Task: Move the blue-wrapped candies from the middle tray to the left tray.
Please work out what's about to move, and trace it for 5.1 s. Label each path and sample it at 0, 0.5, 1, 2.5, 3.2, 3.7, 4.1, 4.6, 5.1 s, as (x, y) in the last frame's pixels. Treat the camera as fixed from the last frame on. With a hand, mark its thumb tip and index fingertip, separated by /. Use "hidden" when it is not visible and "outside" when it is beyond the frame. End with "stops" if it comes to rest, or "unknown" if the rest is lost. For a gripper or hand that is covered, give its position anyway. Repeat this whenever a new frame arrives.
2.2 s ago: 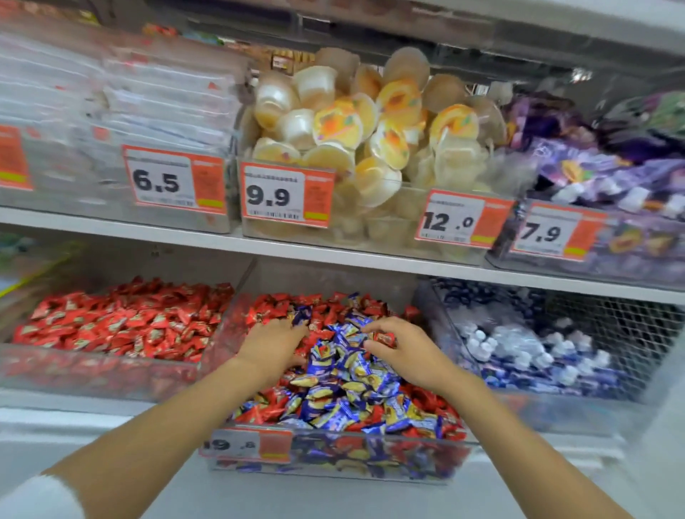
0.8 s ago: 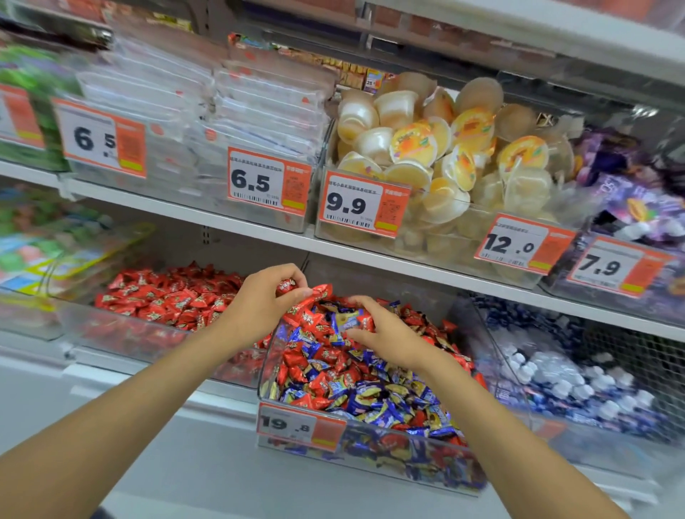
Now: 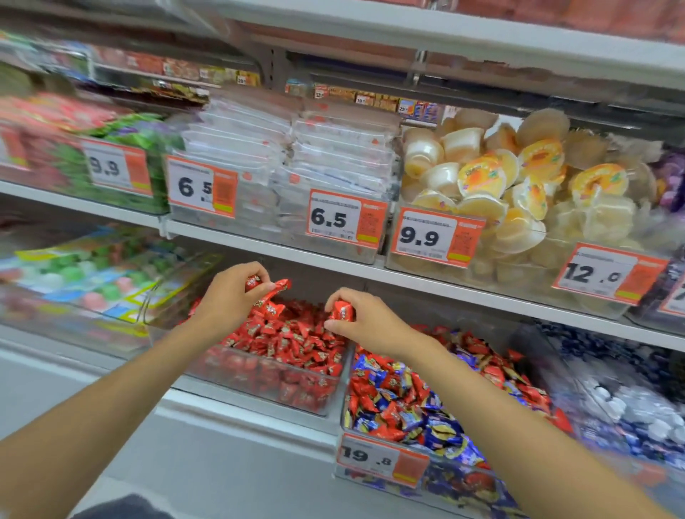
bunch of red-wrapped candies: hidden hidden hidden hidden (462, 391) (442, 358) (449, 352) (446, 356) (423, 350)
bunch of red-wrapped candies: hidden hidden hidden hidden hidden (521, 384) (495, 383) (518, 374) (485, 379)
left hand: (274, 283)/(267, 291) (370, 335)/(361, 309) (364, 329)/(365, 304) (439, 374)/(453, 349) (479, 410)/(471, 395) (460, 364)/(460, 356) (465, 350)/(460, 350) (467, 370)/(456, 363) (446, 365)/(433, 354)
right hand: (323, 324)/(326, 313) (391, 338)/(395, 313) (368, 370)/(361, 344) (508, 395)/(494, 366) (534, 406)/(509, 381) (531, 367)/(504, 353) (475, 381)/(482, 374) (504, 369)/(491, 357) (473, 383)/(466, 374)

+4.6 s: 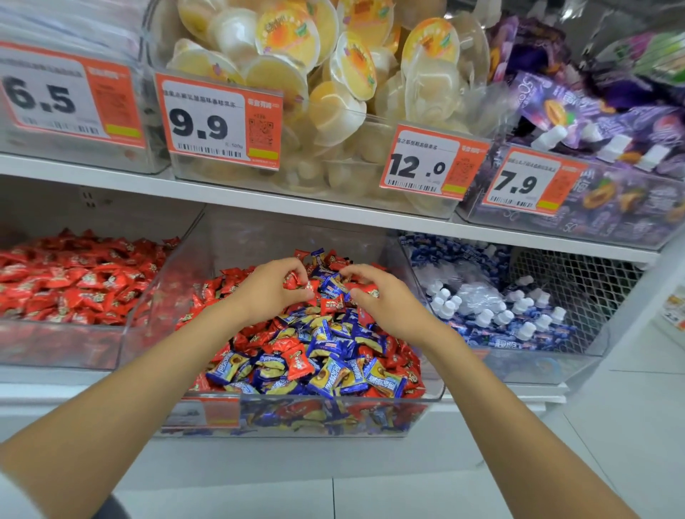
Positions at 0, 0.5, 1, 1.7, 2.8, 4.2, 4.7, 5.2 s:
bunch of red-wrapped candies: (293, 281) (263, 278) (281, 293) (248, 290) hidden hidden hidden hidden
bunch of red-wrapped candies: (363, 289) (335, 299) (354, 293) (323, 317) hidden hidden hidden hidden
bunch of red-wrapped candies: hidden hidden hidden hidden hidden (302, 330) (337, 288) (331, 286)
left hand: (315, 293)/(304, 287) (289, 291)/(278, 281) (297, 307)/(293, 288) (260, 290)/(271, 280) (107, 264)/(116, 240) (259, 344)/(257, 335) (282, 342)/(281, 328) (265, 323)/(272, 315)
right hand: (349, 286)/(338, 275) (322, 305)/(318, 297) (339, 297)/(333, 296) (291, 329)/(301, 337) (207, 249)/(201, 243) (284, 352)/(291, 322) (321, 300)/(316, 277) (316, 292)/(311, 290)

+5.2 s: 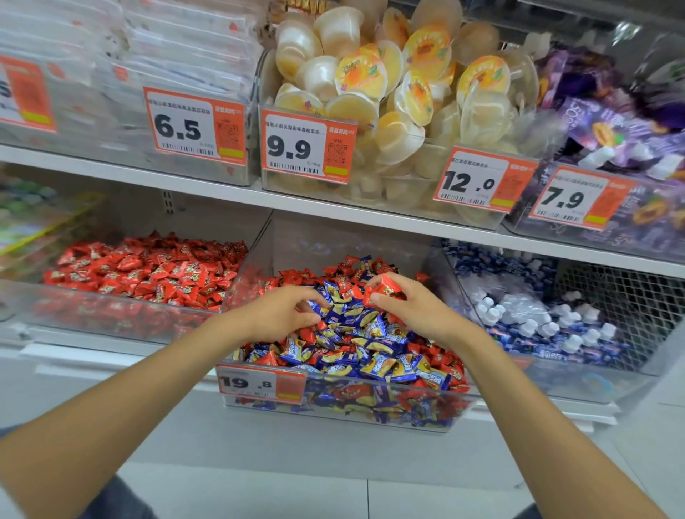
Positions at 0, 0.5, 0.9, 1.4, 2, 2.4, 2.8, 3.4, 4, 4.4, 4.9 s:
bunch of red-wrapped candies: (314, 309) (311, 307) (302, 328) (301, 293) (143, 229) hidden hidden hidden hidden hidden hidden
bunch of red-wrapped candies: (383, 287) (390, 292) (391, 295) (378, 290) (215, 236) hidden hidden hidden hidden hidden hidden
bunch of red-wrapped candies: hidden hidden hidden hidden hidden hidden hidden (304, 311) (308, 290) (321, 299) (316, 306)
bunch of red-wrapped candies: hidden hidden hidden hidden hidden hidden hidden hidden (410, 277) (437, 280) (395, 316)
left hand: (324, 317)/(329, 310) (315, 299)/(327, 306) (318, 343)/(313, 334) (318, 305)/(308, 299) (155, 233)/(153, 229) (239, 247)/(251, 229) (312, 329)/(308, 289) (314, 310)/(325, 275) (322, 297)/(326, 277) (329, 283)/(330, 298) (334, 315)/(333, 314)
right hand: (370, 291)/(365, 289) (372, 295)/(375, 286) (374, 298)/(376, 286) (359, 295)/(363, 277) (201, 250)/(198, 237) (293, 258)/(287, 241) (393, 298)/(384, 291) (332, 278)/(328, 261) (395, 276)/(385, 262) (410, 273)/(407, 277) (370, 329)/(371, 309)

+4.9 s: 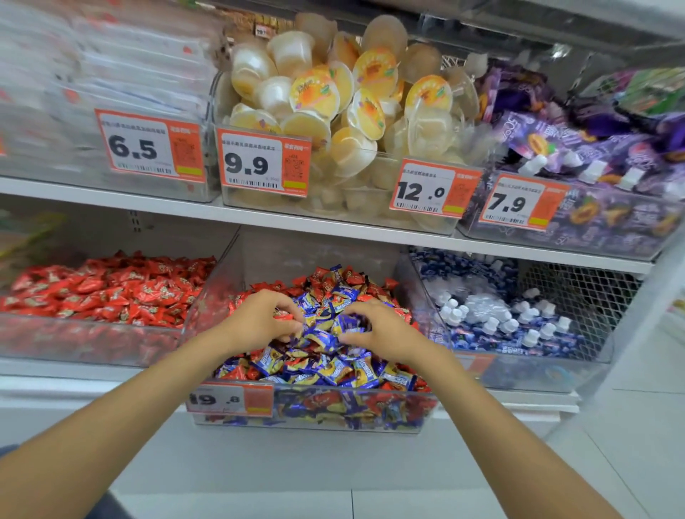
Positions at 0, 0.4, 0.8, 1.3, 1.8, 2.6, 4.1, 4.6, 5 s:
bunch of red-wrapped candies: (284, 317) (250, 295) (87, 262) hidden hidden hidden hidden hidden hidden
bunch of red-wrapped candies: (363, 322) (355, 285) (195, 264) hidden hidden hidden hidden hidden hidden
bunch of red-wrapped candies: hidden hidden hidden hidden hidden hidden hidden (283, 318) (299, 307)
left hand: (302, 325)/(301, 324) (276, 305)/(272, 292) (115, 267)/(101, 257) (240, 288)/(245, 259) (408, 369)/(411, 331) (394, 369)/(404, 340) (312, 358)/(317, 336) (294, 337)/(300, 326) (313, 319)/(304, 306)
right hand: (338, 336)/(339, 316) (339, 282)/(331, 274) (190, 271)/(171, 268) (361, 313)/(366, 296) (429, 354)/(427, 323) (424, 353)/(430, 314) (358, 314)/(354, 301) (361, 306)/(350, 290) (355, 306)/(359, 309)

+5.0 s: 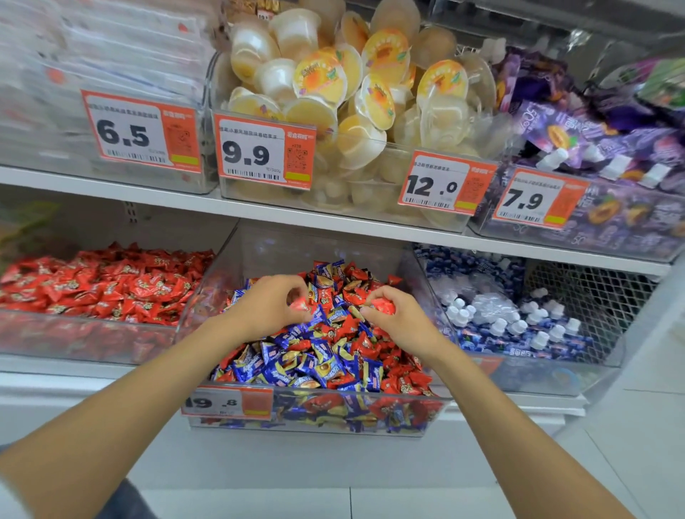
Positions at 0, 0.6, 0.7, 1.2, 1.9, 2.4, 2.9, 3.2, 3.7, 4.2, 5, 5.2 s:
bunch of red-wrapped candies: (301, 305) (294, 326) (294, 316) (296, 295) (324, 362) (259, 283) (273, 310) (274, 298) (270, 301) (272, 313) (88, 256) (59, 251)
bunch of red-wrapped candies: (380, 306) (380, 312) (391, 312) (369, 338) (407, 330) (388, 317) (337, 293) (336, 301) (367, 306) (354, 337) (186, 260) (136, 248)
left hand: (315, 318)/(306, 305) (314, 348)/(306, 346) (317, 327)/(306, 332) (309, 294)/(318, 299) (337, 384)/(342, 378) (283, 285)/(269, 287) (283, 327)/(282, 304) (287, 304)/(279, 292) (285, 313)/(288, 303) (282, 321)/(285, 298) (106, 265)/(99, 256) (83, 266)/(75, 244)
right hand: (359, 306)/(363, 309) (360, 311)/(365, 320) (371, 314)/(370, 315) (355, 353)/(349, 343) (377, 342)/(386, 343) (363, 331)/(365, 324) (323, 301)/(321, 270) (322, 309)/(325, 312) (362, 303)/(349, 301) (323, 362)/(330, 357) (158, 273)/(159, 259) (102, 270)/(116, 243)

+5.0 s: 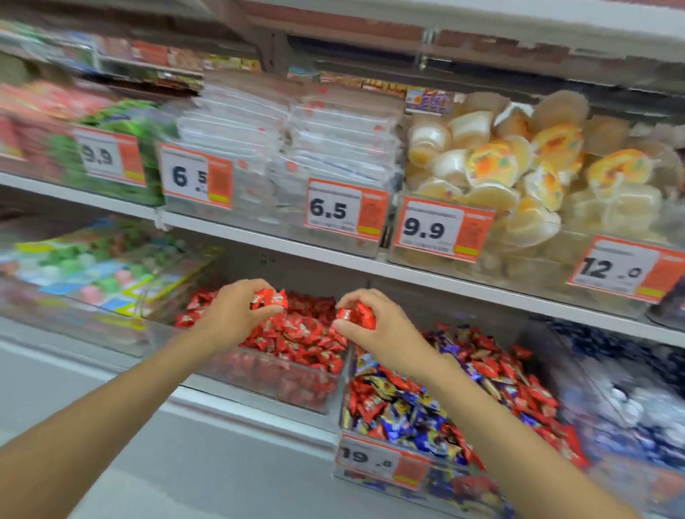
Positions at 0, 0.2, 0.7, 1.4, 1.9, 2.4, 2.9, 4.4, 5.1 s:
bunch of red-wrapped candies: (270, 300) (242, 291) hidden hidden hidden hidden hidden hidden hidden
bunch of red-wrapped candies: (358, 316) (301, 296) hidden hidden hidden hidden hidden hidden hidden
bunch of red-wrapped candies: hidden hidden hidden (409, 358) (404, 374) (406, 369) (438, 412) (486, 399) (554, 431)
bunch of red-wrapped candies: hidden hidden hidden (501, 376) (435, 368) (500, 427) (527, 415) outside outside
left hand: (282, 309)/(275, 300) (258, 305)/(251, 286) (393, 342)/(399, 318) (426, 367)/(419, 362) (411, 378)/(421, 359) (419, 380)/(415, 381) (462, 436)/(456, 422) (508, 406)/(509, 411) (579, 449)/(577, 430)
right hand: (333, 324)/(336, 312) (277, 312)/(285, 290) (449, 357)/(439, 343) (496, 388)/(478, 352) (429, 374)/(420, 357) (475, 442)/(477, 440) (502, 417)/(518, 426) (641, 444)/(668, 459) (651, 433)/(671, 446)

